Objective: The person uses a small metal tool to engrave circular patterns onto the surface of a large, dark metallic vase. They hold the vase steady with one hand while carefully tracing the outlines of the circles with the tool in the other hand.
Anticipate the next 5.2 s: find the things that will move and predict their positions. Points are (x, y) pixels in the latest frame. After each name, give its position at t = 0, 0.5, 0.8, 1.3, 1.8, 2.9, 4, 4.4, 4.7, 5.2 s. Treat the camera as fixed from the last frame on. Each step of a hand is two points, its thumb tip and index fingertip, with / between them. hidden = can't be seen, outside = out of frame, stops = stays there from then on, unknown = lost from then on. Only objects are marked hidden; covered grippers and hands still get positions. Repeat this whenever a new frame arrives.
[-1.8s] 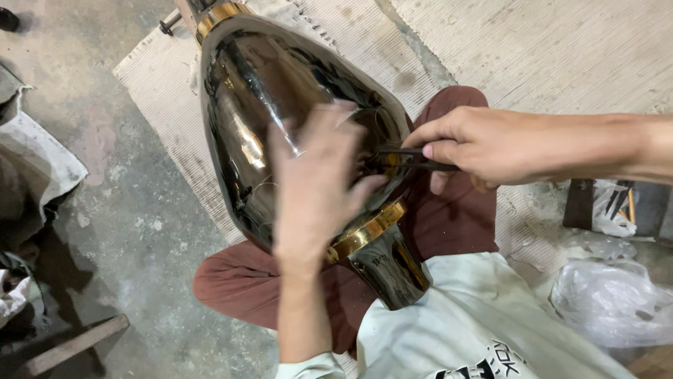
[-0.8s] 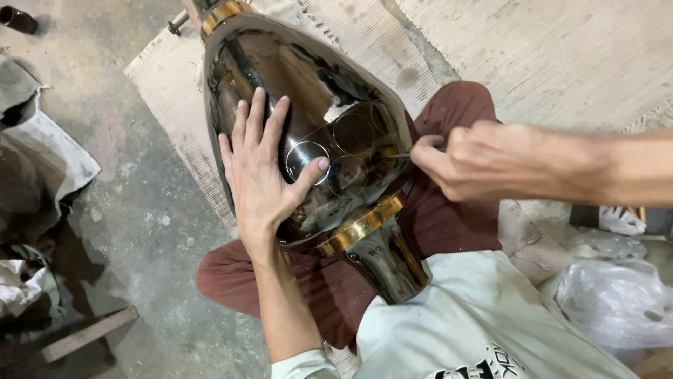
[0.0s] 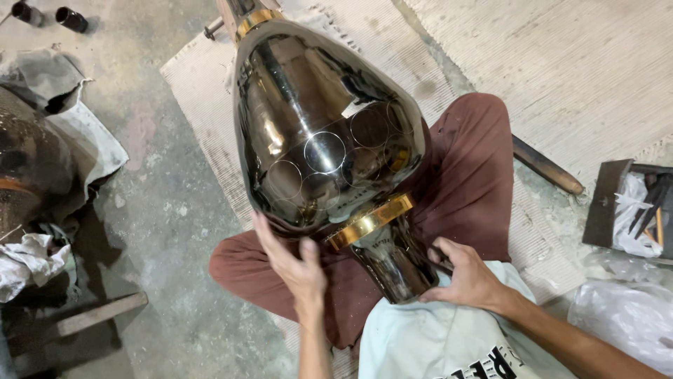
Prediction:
large dark metallic vase with gold bands: (331, 145) (332, 142) (325, 142) (324, 134) (315, 131) (323, 147) (325, 144) (322, 145) stops
dark metal divider compass: (442, 267) (422, 248) (418, 227) (435, 229) (414, 234) (426, 146) (405, 125) (393, 124) (385, 127) (372, 132)
left hand: (306, 240)/(256, 215) (393, 263)/(374, 232) (374, 254)/(374, 218) (381, 257)/(381, 224) (362, 258)/(369, 271) (365, 170)/(358, 151) (370, 166)/(371, 124) (372, 166)/(369, 126) (371, 166)/(364, 133) (315, 174)/(311, 156)
right hand: (423, 297)/(438, 259) (430, 256)/(419, 235) (418, 231)/(412, 214) (417, 240)/(432, 212) (407, 241)/(409, 216) (428, 170)/(423, 116) (404, 146)/(403, 110) (405, 141)/(399, 107) (398, 118)/(377, 96) (408, 147)/(376, 121)

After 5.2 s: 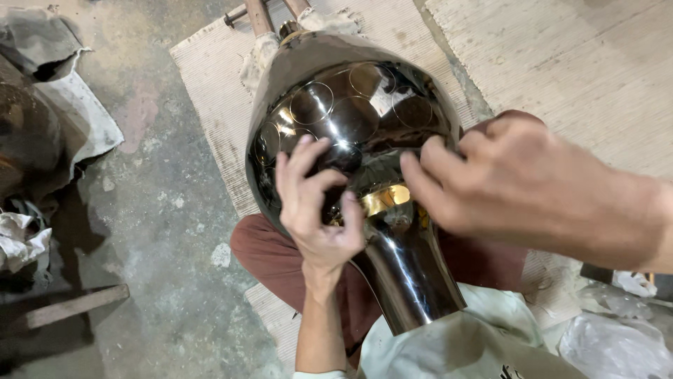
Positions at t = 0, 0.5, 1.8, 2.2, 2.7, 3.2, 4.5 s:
dark metal divider compass: (412, 154) (438, 155) (433, 161) (421, 138) (424, 144) (427, 151) hidden
left hand: (347, 189)/(348, 170) (363, 193)/(347, 155) (398, 173)/(350, 113) (393, 171)/(339, 103) (389, 174)/(334, 97) (404, 175)/(337, 88) (347, 172)/(332, 82)
right hand: (450, 174)/(418, 142) (468, 181)/(460, 174) (477, 180)/(430, 162) (479, 145)/(402, 117) (439, 142)/(456, 111) (471, 155)/(454, 130) (428, 163)/(434, 164)

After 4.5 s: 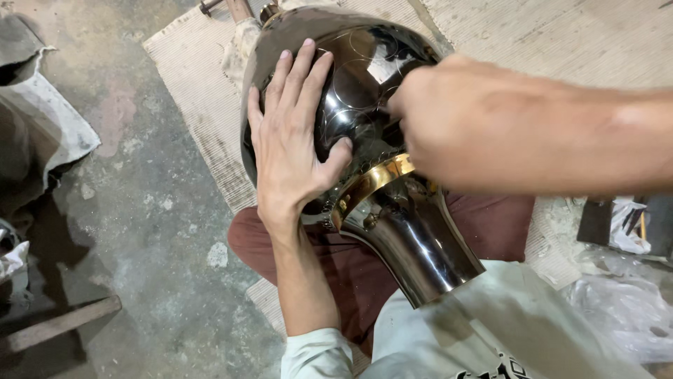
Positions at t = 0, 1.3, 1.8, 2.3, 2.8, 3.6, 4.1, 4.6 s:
large dark metallic vase with gold bands: (352, 135) (354, 138) (353, 135) (350, 136) (360, 119) (358, 123) stops
dark metal divider compass: hidden (491, 77) (452, 76) (448, 60) (495, 111) (449, 145) (442, 158) (441, 152)
left hand: (345, 150)/(324, 55) (248, 133)/(230, 95) (240, 159)/(225, 111) (233, 178)/(232, 137) (365, 179)/(280, 135) (400, 145)/(326, 86) (397, 163)/(335, 94) (401, 166)/(345, 103)
right hand: (431, 130)/(435, 132) (469, 72)/(463, 64) (436, 42)/(424, 45) (436, 52)/(429, 57) (475, 124)/(477, 102) (456, 168)/(451, 132) (458, 178)/(439, 167) (460, 178)/(455, 163)

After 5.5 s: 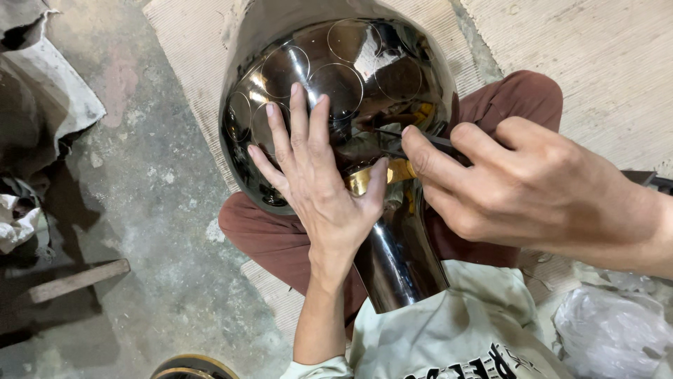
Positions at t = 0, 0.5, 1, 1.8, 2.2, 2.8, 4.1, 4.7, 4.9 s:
dark metal divider compass: (431, 143) (431, 156) (422, 113) (424, 117) (426, 122) (426, 122) hidden hidden hidden
left hand: (385, 163)/(317, 98) (382, 156)/(312, 96) (385, 134)/(310, 78) (385, 130)/(305, 65) (385, 134)/(300, 67) (385, 133)/(300, 70) (381, 146)/(317, 69) (394, 135)/(381, 82) (392, 133)/(409, 113)
right hand: (447, 175)/(471, 166) (455, 175)/(413, 157) (447, 131)/(400, 91) (449, 145)/(419, 93) (447, 154)/(418, 107) (453, 146)/(417, 101) (440, 112)/(422, 86) (401, 120)/(394, 88) (396, 149)/(410, 132)

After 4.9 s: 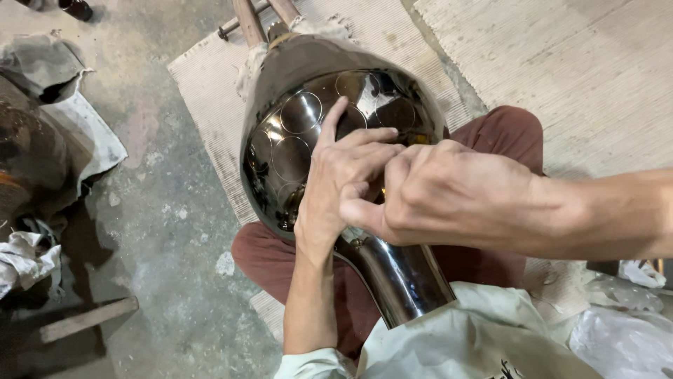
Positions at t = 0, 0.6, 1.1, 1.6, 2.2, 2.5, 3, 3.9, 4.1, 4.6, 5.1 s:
dark metal divider compass: hidden hidden (377, 152) (432, 143) (450, 152) (421, 143) (422, 172) (413, 163) (394, 157) (431, 164) (446, 151)
left hand: (392, 165)/(406, 147) (388, 172)/(400, 152) (366, 175)/(319, 89) (377, 176)/(326, 90) (421, 137)/(416, 142) (403, 158)/(378, 102) (362, 133)/(327, 74) (355, 135)/(326, 78) (356, 138)/(327, 78) (343, 149)/(327, 77) (329, 150)/(315, 80)
right hand: (396, 178)/(407, 163) (384, 231)/(368, 160) (452, 142)/(443, 131) (474, 165)/(443, 125) (432, 134)/(447, 133) (434, 142)/(423, 130) (447, 185)/(403, 156) (426, 189)/(433, 179) (393, 163)/(394, 147) (454, 183)/(404, 166) (451, 154)/(483, 137)

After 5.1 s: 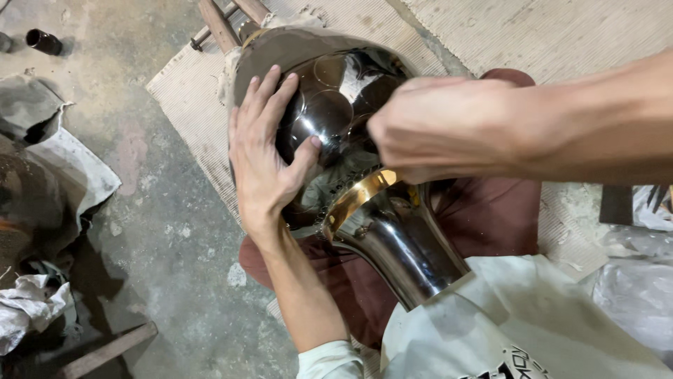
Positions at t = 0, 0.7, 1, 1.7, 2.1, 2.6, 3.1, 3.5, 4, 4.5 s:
dark metal divider compass: (435, 125) (448, 111) (435, 95) (459, 98) (415, 141) (418, 145) (416, 160) (414, 158) stops
left hand: (316, 142)/(291, 73) (235, 164)/(221, 135) (231, 169)/(218, 133) (240, 189)/(217, 157) (375, 148)/(291, 113) (375, 147)/(285, 119) (381, 169)/(296, 126) (381, 166)/(299, 133) (383, 174)/(298, 135) (382, 176)/(298, 134)
right hand: (440, 126)/(470, 102) (438, 97)/(428, 100) (426, 78)/(410, 79) (452, 121)/(440, 93) (431, 166)/(426, 130) (430, 166)/(417, 131) (424, 182)/(409, 173) (426, 181)/(430, 164) (433, 179)/(444, 164) (434, 175)/(438, 165)

